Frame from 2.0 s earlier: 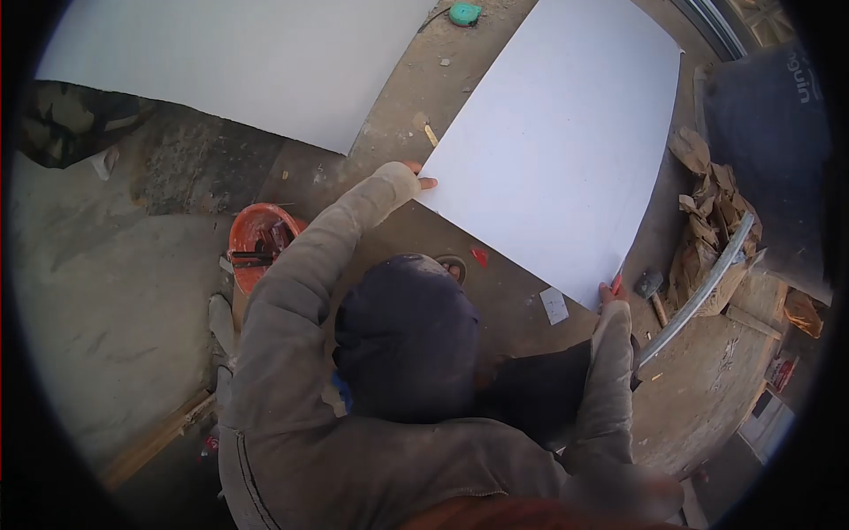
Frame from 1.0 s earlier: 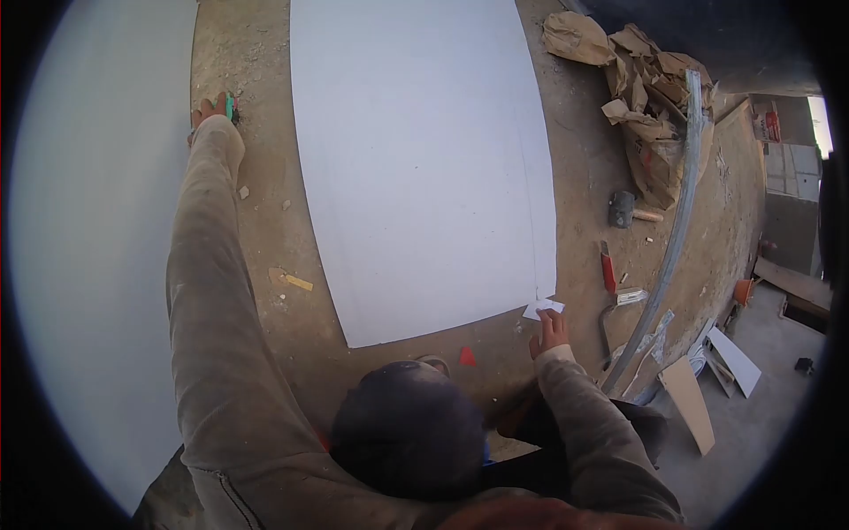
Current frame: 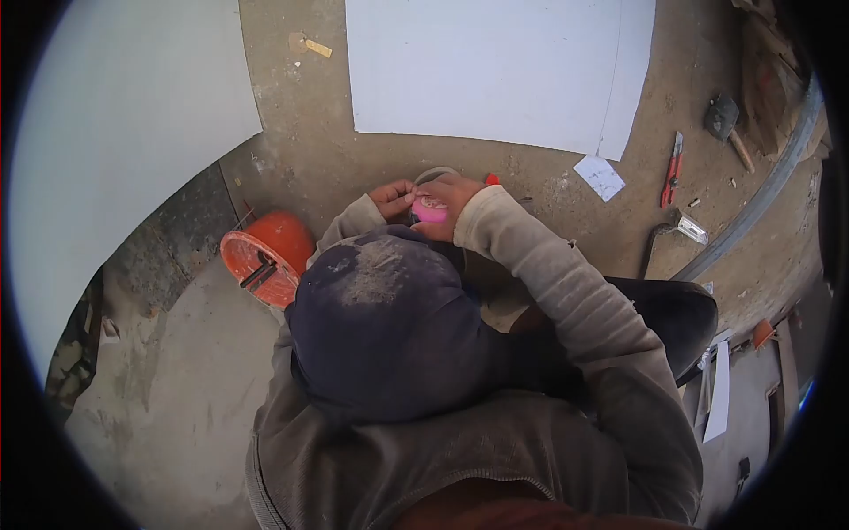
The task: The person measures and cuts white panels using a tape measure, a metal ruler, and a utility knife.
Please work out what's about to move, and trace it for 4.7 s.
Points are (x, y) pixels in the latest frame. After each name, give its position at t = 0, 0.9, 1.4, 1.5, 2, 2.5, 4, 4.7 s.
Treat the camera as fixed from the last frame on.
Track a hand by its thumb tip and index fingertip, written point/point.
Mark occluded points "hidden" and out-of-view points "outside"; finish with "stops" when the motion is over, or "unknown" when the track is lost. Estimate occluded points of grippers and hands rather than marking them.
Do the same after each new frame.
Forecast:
green and pink tape measure: (428, 209) (616, 169) (630, 169) (629, 168) (623, 165) (620, 166) hidden hidden
left hand: (409, 189)/(418, 192) (358, 121)/(350, 116) (360, 119)/(351, 113) (360, 119)/(351, 113) (498, 169)/(513, 160) (560, 174)/(592, 153) (560, 172)/(591, 148) (374, 120)/(358, 107)
right hand: (427, 220)/(427, 188) (608, 163)/(615, 158) (621, 164)/(629, 158) (620, 162)/(630, 158) (612, 156)/(630, 155) (613, 155)/(628, 157) (617, 178)/(615, 157) (617, 168)/(631, 152)

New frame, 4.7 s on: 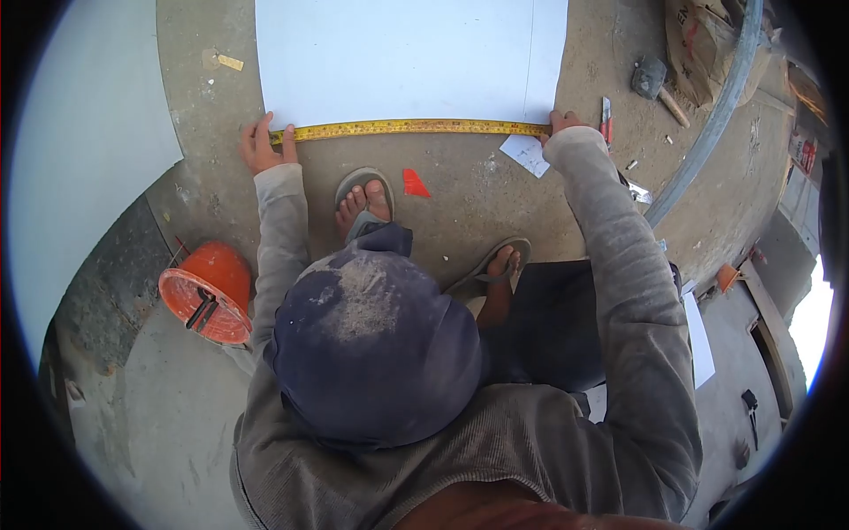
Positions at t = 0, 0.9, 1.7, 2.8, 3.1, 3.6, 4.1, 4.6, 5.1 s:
green and pink tape measure: hidden (616, 110) outside outside outside hidden hidden hidden hidden
left hand: (288, 129)/(271, 118) (243, 108)/(239, 97) outside outside stops
right hand: (546, 140)/(558, 122) (617, 124)/(609, 105) outside outside outside outside outside outside outside

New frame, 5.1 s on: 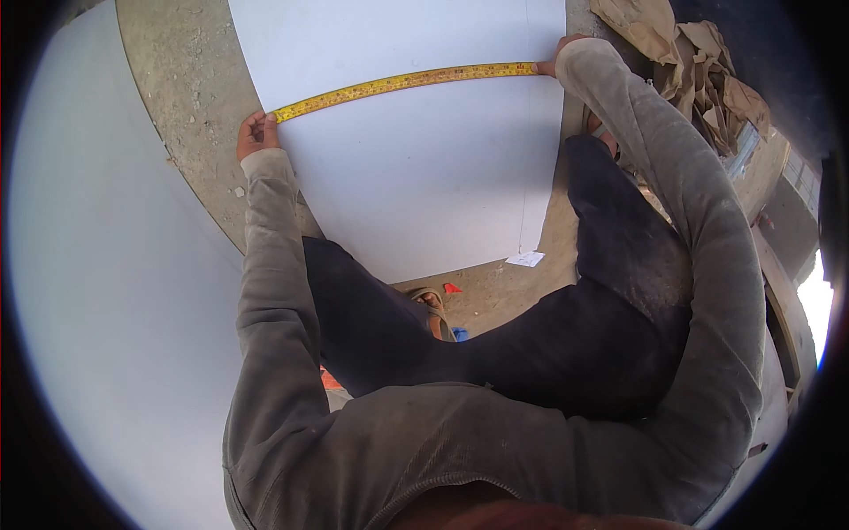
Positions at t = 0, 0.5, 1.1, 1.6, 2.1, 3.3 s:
green and pink tape measure: hidden hidden (601, 107) outside outside outside
right hand: (538, 68)/(573, 57) (550, 76)/(581, 65) (602, 127)/(586, 101) outside outside outside

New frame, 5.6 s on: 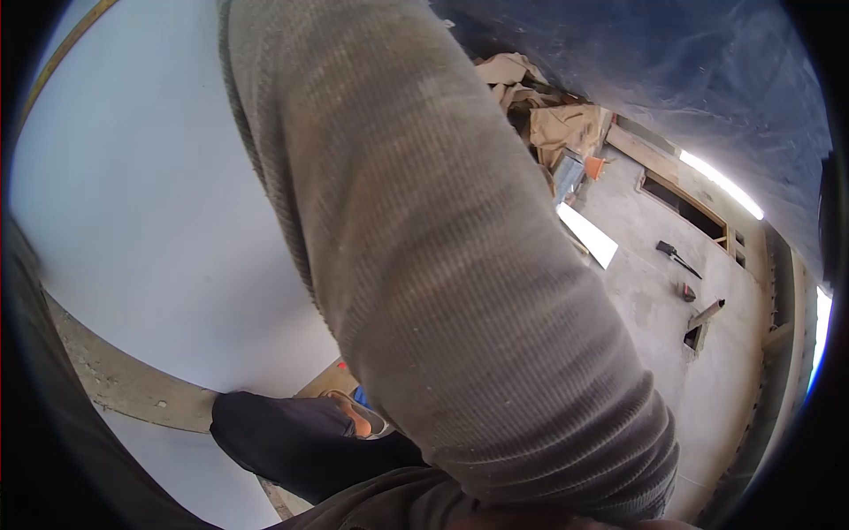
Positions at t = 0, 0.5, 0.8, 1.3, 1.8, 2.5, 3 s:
green and pink tape measure: hidden hidden hidden (235, 341) (241, 211) (494, 424) hidden

